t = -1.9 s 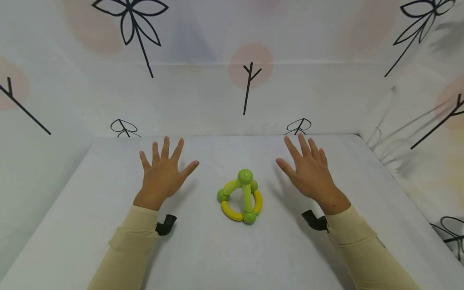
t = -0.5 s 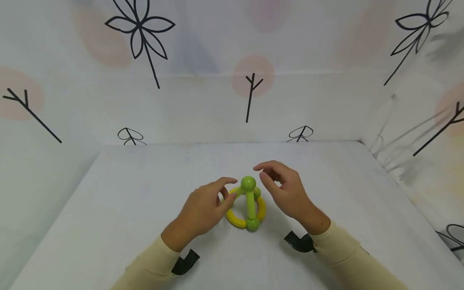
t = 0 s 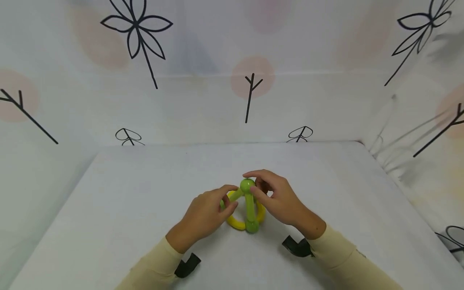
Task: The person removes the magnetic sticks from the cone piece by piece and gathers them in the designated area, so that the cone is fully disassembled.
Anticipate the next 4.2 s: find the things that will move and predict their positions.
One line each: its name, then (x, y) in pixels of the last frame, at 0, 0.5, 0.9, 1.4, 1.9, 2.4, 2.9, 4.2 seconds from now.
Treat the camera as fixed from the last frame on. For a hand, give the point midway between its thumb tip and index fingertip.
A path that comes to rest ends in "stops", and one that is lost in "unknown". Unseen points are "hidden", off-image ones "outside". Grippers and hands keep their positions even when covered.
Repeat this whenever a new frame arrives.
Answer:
green magnetic ball: (247, 186) (247, 187) (247, 187) (246, 188) (246, 187) (251, 181) (270, 174) hidden
right hand: (253, 184) (249, 188) (248, 190) (246, 190) (247, 188) (254, 181) (272, 174) (255, 193)

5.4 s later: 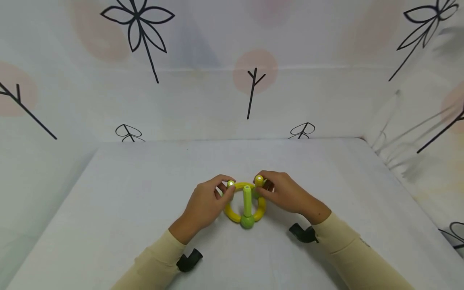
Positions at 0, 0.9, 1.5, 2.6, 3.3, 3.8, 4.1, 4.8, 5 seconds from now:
straight lime green stick: (230, 187) (219, 182) (213, 187) (213, 193) stops
straight lime green stick: (247, 201) (247, 201) (247, 201) (247, 201) (247, 201) (247, 201) (252, 199) (257, 199) (256, 199)
straight yellow stick: (259, 183) (276, 182) (279, 190) (278, 193) (287, 194) (297, 194) stops
curved yellow stick: (231, 213) (231, 213) (231, 213) (231, 213) (231, 213) (243, 213) stops
left hand: (242, 187) (226, 183) (219, 189) (217, 195) (239, 200) (252, 215) (253, 218) stops
right hand: (262, 189) (277, 188) (286, 193) (284, 196) (269, 190) (255, 192) (255, 196) (259, 194) (259, 194)

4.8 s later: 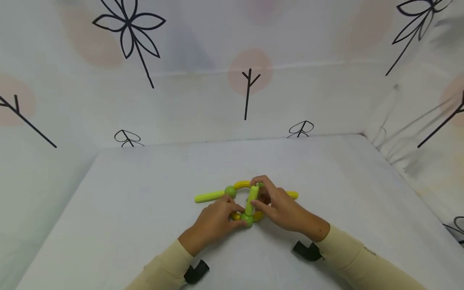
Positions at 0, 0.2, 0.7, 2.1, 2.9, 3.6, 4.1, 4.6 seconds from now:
straight lime green stick: (252, 201) (252, 200) (280, 166) (294, 178) (292, 179) stops
straight yellow stick: (291, 195) (291, 195) (291, 195) (291, 195) (291, 195) (283, 192) (279, 200) (278, 203)
left hand: (253, 220) (253, 220) (253, 221) (254, 221) (255, 216) (269, 201) (266, 201) (264, 203)
right hand: (257, 195) (257, 195) (287, 159) (295, 172) (293, 173) (280, 199) (276, 204) (275, 206)

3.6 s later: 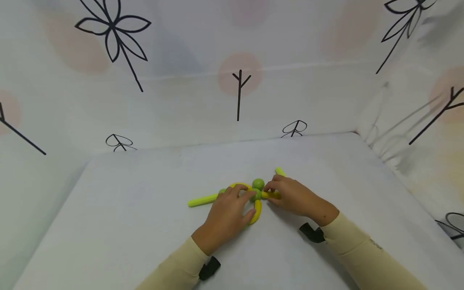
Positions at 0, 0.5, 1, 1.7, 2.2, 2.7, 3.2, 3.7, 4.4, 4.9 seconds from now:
green magnetic ball: (223, 193) (220, 195) (218, 196) (215, 197) stops
green magnetic ball: (255, 195) (252, 201) (250, 202) (249, 204) stops
straight lime green stick: (203, 201) (200, 199) (198, 200) (195, 202) (194, 202) (193, 202) (193, 202) (194, 202) (190, 202) (193, 198)
straight yellow stick: (273, 195) (269, 203) (268, 205) (266, 207) (264, 206) (262, 203) (279, 177) (292, 173) (290, 175) (290, 177)
curved yellow stick: (257, 212) (251, 219) (248, 222) (245, 224) stops
curved yellow stick: (240, 185) (237, 189) (234, 190) (232, 191) (230, 192) (229, 192) (230, 191) (229, 191) (235, 193) (231, 193)
left hand: (262, 203) (259, 203) (258, 205) (256, 205) (255, 205) (254, 205) (254, 204) (254, 204) (248, 191) (223, 199)
right hand: (274, 200) (269, 205) (269, 207) (266, 209) (265, 209) (265, 206) (280, 171) (296, 167) (288, 168) (251, 202)

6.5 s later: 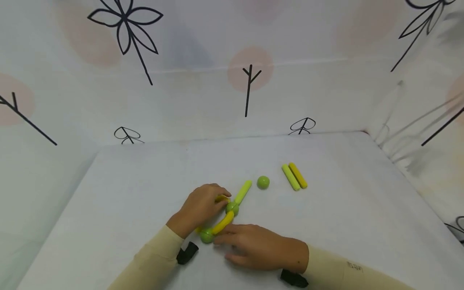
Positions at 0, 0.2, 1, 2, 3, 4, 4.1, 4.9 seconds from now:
green magnetic ball: (207, 235) (207, 236) hidden hidden hidden (204, 226) stops
green magnetic ball: hidden hidden (199, 200) (203, 199) (209, 194) (211, 194) (211, 194) (216, 195)
straight lime green stick: (243, 192) (242, 191) (238, 198) (301, 159) (306, 177) stops
curved yellow stick: (220, 198) (220, 199) (211, 197) (214, 196) (220, 194) (227, 197) stops
curved yellow stick: (199, 230) hidden hidden hidden (199, 206) hidden hidden (203, 214)
left hand: (235, 201) (236, 200) (237, 210) (239, 208) (246, 211) (228, 194) (223, 190) (223, 197)
right hand: (227, 249) (242, 220) (242, 201) (301, 159) (306, 167) (256, 187) (250, 191) (241, 218)

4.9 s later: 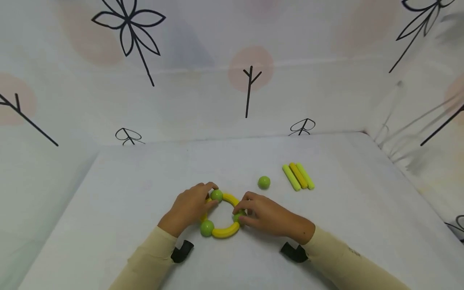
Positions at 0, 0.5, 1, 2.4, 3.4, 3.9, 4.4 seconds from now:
green magnetic ball: (239, 216) (251, 235) (252, 234) (240, 221) stops
green magnetic ball: (207, 228) (214, 236) (217, 236) (212, 204) (217, 196) stops
green magnetic ball: (217, 196) (231, 204) (232, 204) (212, 177) (226, 172) stops
curved yellow stick: (231, 199) (247, 214) (248, 214) (251, 210) (255, 219) (262, 212) (280, 218)
curved yellow stick: (204, 215) (218, 217) (219, 215) (205, 187) (216, 181) stops
curved yellow stick: (226, 232) (233, 245) (236, 245) (221, 220) (228, 218) stops
left hand: (224, 198) (239, 206) (239, 206) (214, 179) (248, 222) stops
right hand: (243, 219) (247, 210) (249, 211) (256, 215) (261, 224) (267, 219) (284, 224)

